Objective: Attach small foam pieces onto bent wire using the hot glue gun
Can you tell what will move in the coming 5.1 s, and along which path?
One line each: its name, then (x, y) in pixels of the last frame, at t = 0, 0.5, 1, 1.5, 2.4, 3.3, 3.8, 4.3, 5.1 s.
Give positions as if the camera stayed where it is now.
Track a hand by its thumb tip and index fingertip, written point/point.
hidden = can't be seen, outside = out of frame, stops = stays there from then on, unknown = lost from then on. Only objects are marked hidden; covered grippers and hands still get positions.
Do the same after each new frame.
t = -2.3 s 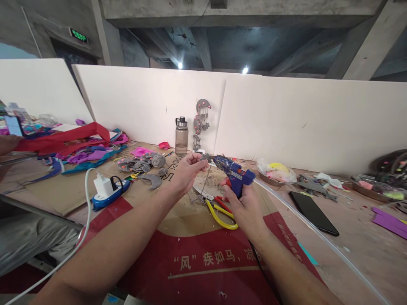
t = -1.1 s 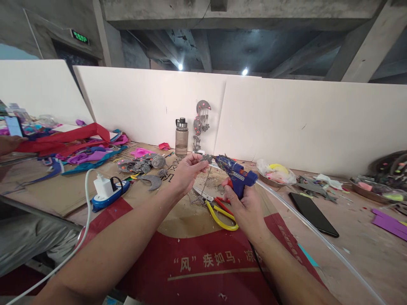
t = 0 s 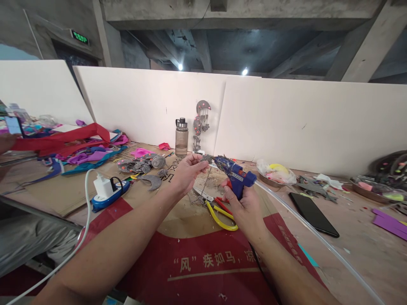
blue hot glue gun: (236, 174) (235, 174) (234, 174) (236, 174) (237, 173) (233, 174) (237, 172) (241, 182) (246, 192)
small gray foam piece on wire: (207, 158) (207, 158) (207, 158) (207, 158) (207, 159) (207, 158) (204, 156) (200, 158) (192, 154)
left hand: (209, 162)/(203, 160) (209, 163)/(203, 160) (209, 162)/(203, 160) (209, 163)/(203, 161) (210, 163)/(203, 160) (209, 163)/(203, 160) (205, 160)/(199, 158) (202, 160)/(198, 159) (193, 158)/(190, 156)

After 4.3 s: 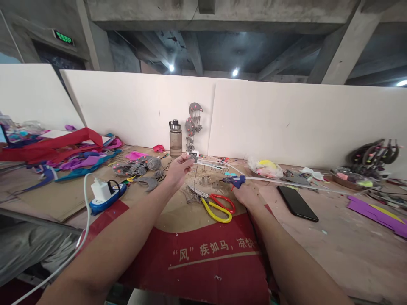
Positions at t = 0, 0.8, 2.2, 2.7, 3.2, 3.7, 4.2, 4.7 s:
blue hot glue gun: (232, 178) (238, 187) stops
small gray foam piece on wire: (193, 158) (186, 155) (196, 174) (181, 182) hidden hidden hidden hidden
short thin wire: hidden hidden (207, 171) (202, 175) (202, 172) (201, 172) (197, 170) (201, 171)
left hand: (196, 160)/(191, 159) (187, 158)/(184, 157) (197, 172)/(194, 172) (183, 174)/(181, 175) (202, 173)/(204, 172) (202, 174)/(203, 177) (199, 170)/(198, 174) (202, 170)/(202, 172)

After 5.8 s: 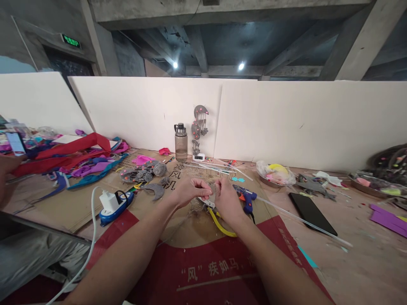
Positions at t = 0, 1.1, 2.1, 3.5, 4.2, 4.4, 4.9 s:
left hand: (212, 192)/(209, 193) (209, 187)/(208, 185) (212, 189)/(212, 189) (211, 182)/(212, 184) (212, 185)/(210, 186) (211, 186)/(209, 190) (211, 184)/(213, 186)
right hand: (217, 184)/(214, 187) (215, 184)/(212, 188) (211, 191)/(211, 192) (215, 181)/(213, 180) (211, 182)/(215, 180) stops

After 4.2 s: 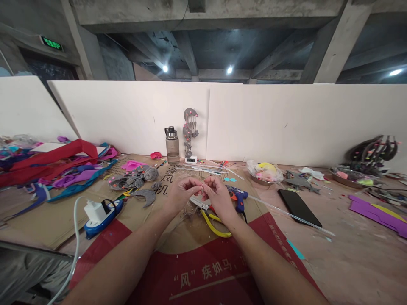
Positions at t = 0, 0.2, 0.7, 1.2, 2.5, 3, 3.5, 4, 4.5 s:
right hand: (202, 184)/(206, 182) (200, 185)/(202, 183) (201, 183)/(201, 185) (199, 187)/(200, 187) (201, 186)/(203, 193) (203, 185)/(201, 185) (200, 192)/(204, 195) (204, 182)/(203, 186) (203, 187)/(202, 192)

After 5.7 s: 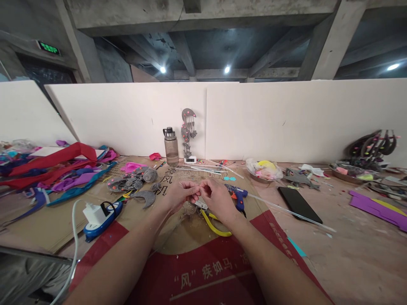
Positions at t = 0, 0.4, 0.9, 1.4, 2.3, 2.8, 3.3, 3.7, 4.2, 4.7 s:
left hand: (202, 188)/(200, 192) (200, 185)/(203, 185) (203, 189)/(197, 194) (196, 179)/(197, 186) (203, 187)/(200, 187) (203, 187)/(198, 191) (199, 181)/(198, 189) (200, 186)/(201, 185) (199, 186)/(199, 183) (202, 190)/(201, 186)
right hand: (204, 188)/(202, 190) (205, 182)/(205, 183) (200, 189)/(201, 187) (205, 179)/(202, 184) (202, 184)/(201, 186) (203, 186)/(202, 184) (203, 182)/(202, 181) (203, 185)/(201, 190) (203, 184)/(199, 187) (204, 188)/(203, 192)

